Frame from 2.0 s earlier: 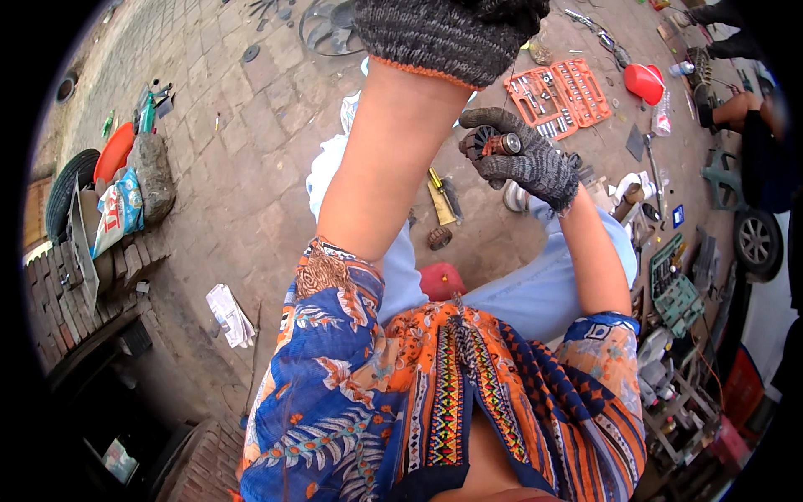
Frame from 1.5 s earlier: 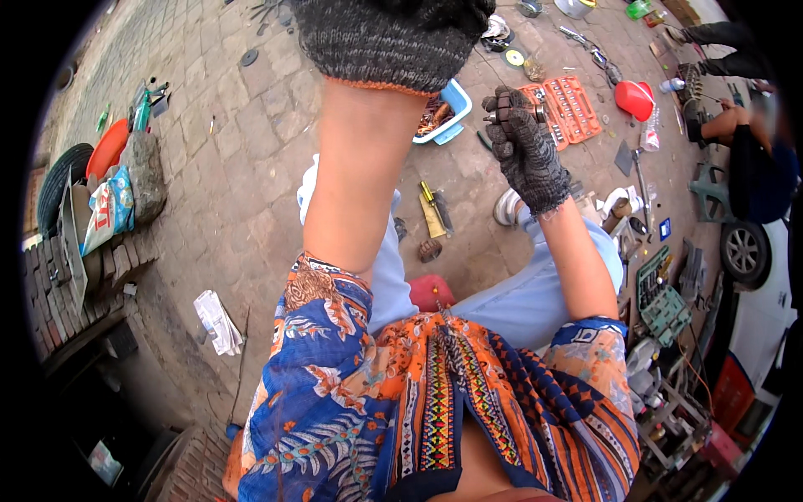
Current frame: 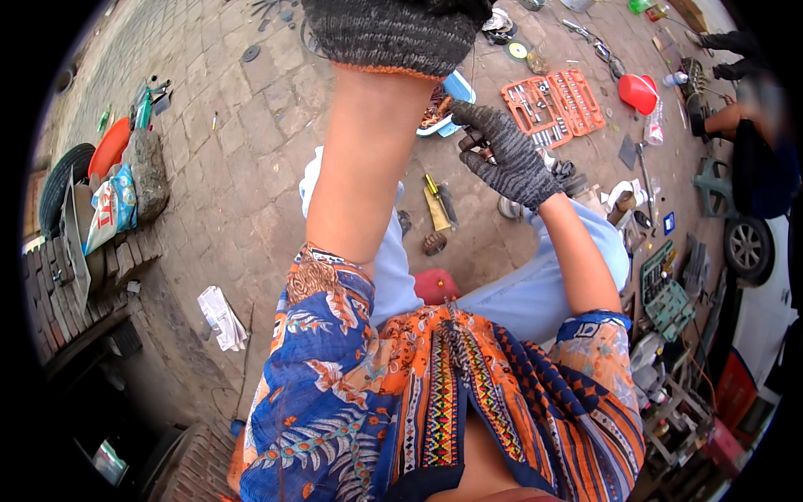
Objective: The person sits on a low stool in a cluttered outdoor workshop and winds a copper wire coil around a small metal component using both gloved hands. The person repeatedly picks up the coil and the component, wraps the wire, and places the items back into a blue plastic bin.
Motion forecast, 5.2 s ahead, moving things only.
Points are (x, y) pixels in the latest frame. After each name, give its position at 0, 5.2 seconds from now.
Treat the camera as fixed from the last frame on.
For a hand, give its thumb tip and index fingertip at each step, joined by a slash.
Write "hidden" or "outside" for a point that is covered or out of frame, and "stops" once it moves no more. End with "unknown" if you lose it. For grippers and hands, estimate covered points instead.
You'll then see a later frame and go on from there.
small metal motor rotor: (478, 142) (464, 174)
right hand: (468, 154)/(457, 112) (546, 147)/(548, 134)

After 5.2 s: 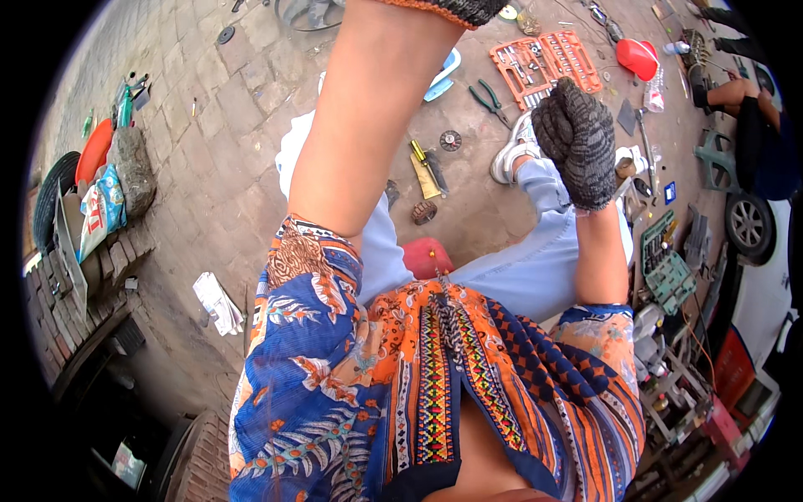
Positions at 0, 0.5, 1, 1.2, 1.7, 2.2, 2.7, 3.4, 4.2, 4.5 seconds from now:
copper wire coil: hidden hidden outside outside outside (544, 67) (533, 50) (530, 68) (537, 53) (547, 51)
right hand: (538, 110)/(540, 96) (632, 104)/(616, 131) (599, 101)/(614, 72) (594, 68)/(580, 45) (544, 94)/(527, 78) (585, 98)/(578, 74) (560, 86)/(538, 71) (566, 92)/(555, 73) (555, 97)/(539, 86) (543, 102)/(530, 86)

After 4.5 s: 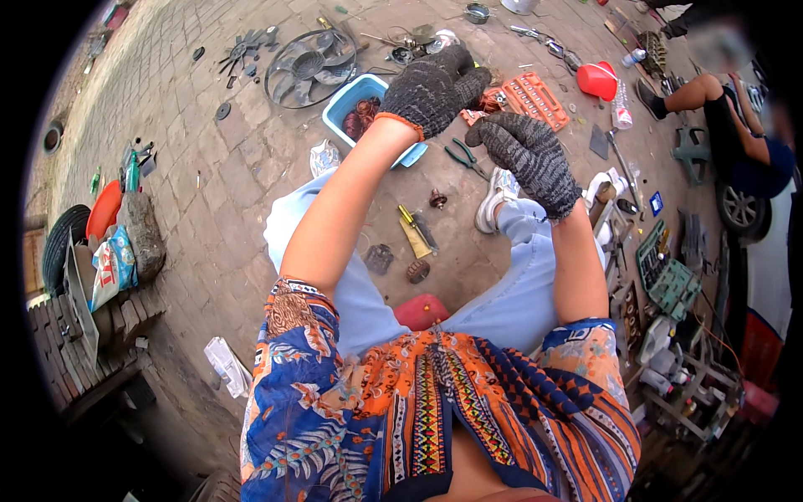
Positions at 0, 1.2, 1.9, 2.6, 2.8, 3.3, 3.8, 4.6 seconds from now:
copper wire coil: (487, 100) (479, 76) (485, 111) (486, 89) (477, 141) (468, 66) (490, 78) (470, 52)
small metal motor rotor: (438, 200) (426, 197) (429, 187) (427, 195) (428, 204) (435, 175) (451, 168) (451, 184)
left hand: (481, 88)/(471, 69) (470, 98)/(486, 60) (476, 118)/(498, 88) (472, 105)/(489, 74) (470, 125)/(480, 106) (492, 66)/(489, 51) (473, 77)/(475, 51) (466, 40)/(476, 53)
right hand: (489, 148)/(476, 137) (490, 136)/(479, 135) (493, 140)/(482, 138) (499, 137)/(485, 137) (509, 133)/(494, 130) (511, 127)/(496, 120) (481, 147)/(467, 140) (499, 127)/(485, 121)

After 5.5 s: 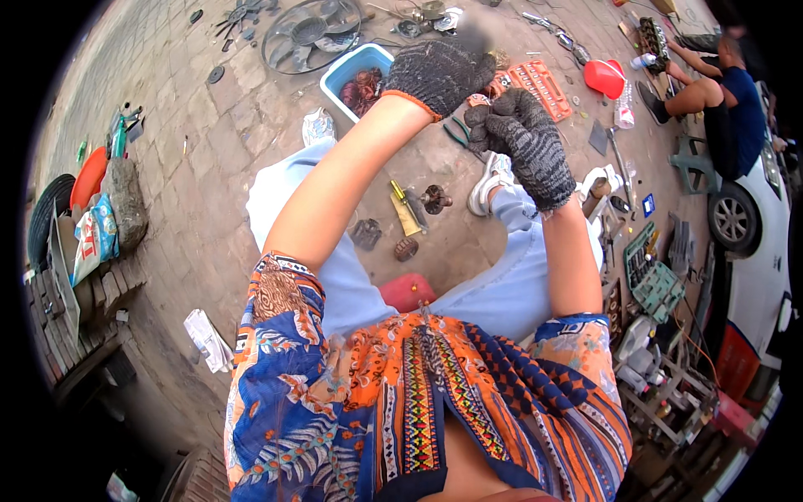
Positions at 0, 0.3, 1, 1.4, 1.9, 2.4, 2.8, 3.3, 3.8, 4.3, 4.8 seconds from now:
copper wire coil: (494, 88) (479, 82) (458, 130) (487, 34) (487, 58) (478, 42) (469, 27) (457, 12) (480, 34) (454, 6) (457, 8)
small metal motor rotor: (435, 200) (437, 190) (440, 169) (499, 151) (473, 152) (466, 133) (459, 114) (469, 108) (494, 97) (494, 84) (425, 131)
left hand: (480, 76)/(473, 57) (482, 84)/(507, 77) (459, 95)/(481, 80) (472, 54)/(465, 25) (458, 37)/(458, 27) (474, 71)/(465, 54) (445, 2)/(466, 13) outside/(466, 2) (489, 27)/(495, 20) outside outside
right hand: (492, 115)/(492, 112) (550, 98)/(545, 88) (551, 112)/(531, 85) (487, 107)/(488, 91) (464, 115)/(472, 114) (480, 112)/(486, 106) (465, 138)/(488, 69) (441, 133)/(461, 82) (464, 103)/(477, 101) (508, 89)/(482, 74) (514, 92)/(501, 87)

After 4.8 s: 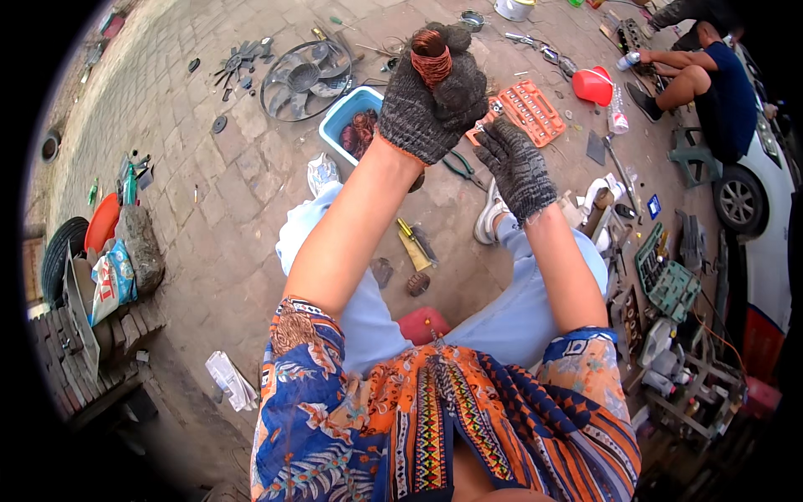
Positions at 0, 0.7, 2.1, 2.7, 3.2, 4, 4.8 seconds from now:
copper wire coil: (430, 58) hidden (479, 86) hidden hidden (469, 71) (350, 41)
small metal motor rotor: (415, 181) (441, 190) hidden (429, 201) (436, 207) (452, 220) (435, 203)
left hand: (427, 34)/(461, 43) (415, 26)/(452, 37) (474, 59)/(505, 80) (348, 14)/(396, 8) (351, 12)/(392, 5) (460, 49)/(497, 62) (369, 9)/(400, 17)
right hand: (501, 124)/(489, 119) (438, 170)/(430, 171) (449, 182)/(463, 159) (443, 215)/(426, 200) (438, 222)/(437, 196) (453, 239)/(438, 194) (441, 199)/(425, 179)

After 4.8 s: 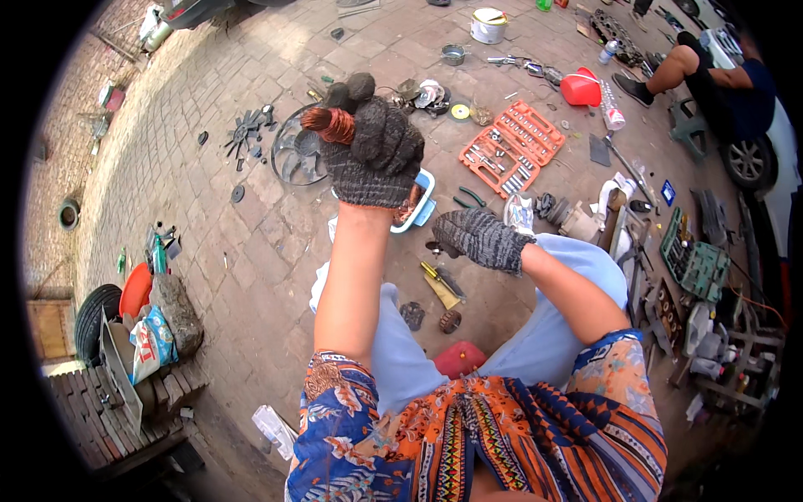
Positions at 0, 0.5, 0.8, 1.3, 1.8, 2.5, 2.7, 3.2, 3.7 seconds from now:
copper wire coil: (329, 124) (317, 114) (430, 119) (487, 185) (465, 152) (463, 185) (469, 128) (462, 125) (470, 121)
small metal motor rotor: (445, 245) (494, 264) (448, 215) (473, 271) (464, 248) (469, 258) (468, 249) (445, 204) (475, 221)
left hand: (338, 90)/(364, 95) (326, 90)/(349, 98) (417, 94)/(447, 107) (464, 173)/(481, 143) (463, 165)/(470, 134) (459, 157)/(443, 148) (452, 129)/(445, 109) (442, 136)/(441, 113) (444, 125)/(438, 108)
right hand: (450, 240)/(432, 225) (455, 210)/(444, 192) (453, 192)/(446, 179) (509, 157)/(498, 157) (493, 167)/(481, 182) (487, 174)/(475, 169) (477, 178)/(472, 187) (482, 183)/(464, 173) (482, 182)/(466, 179)

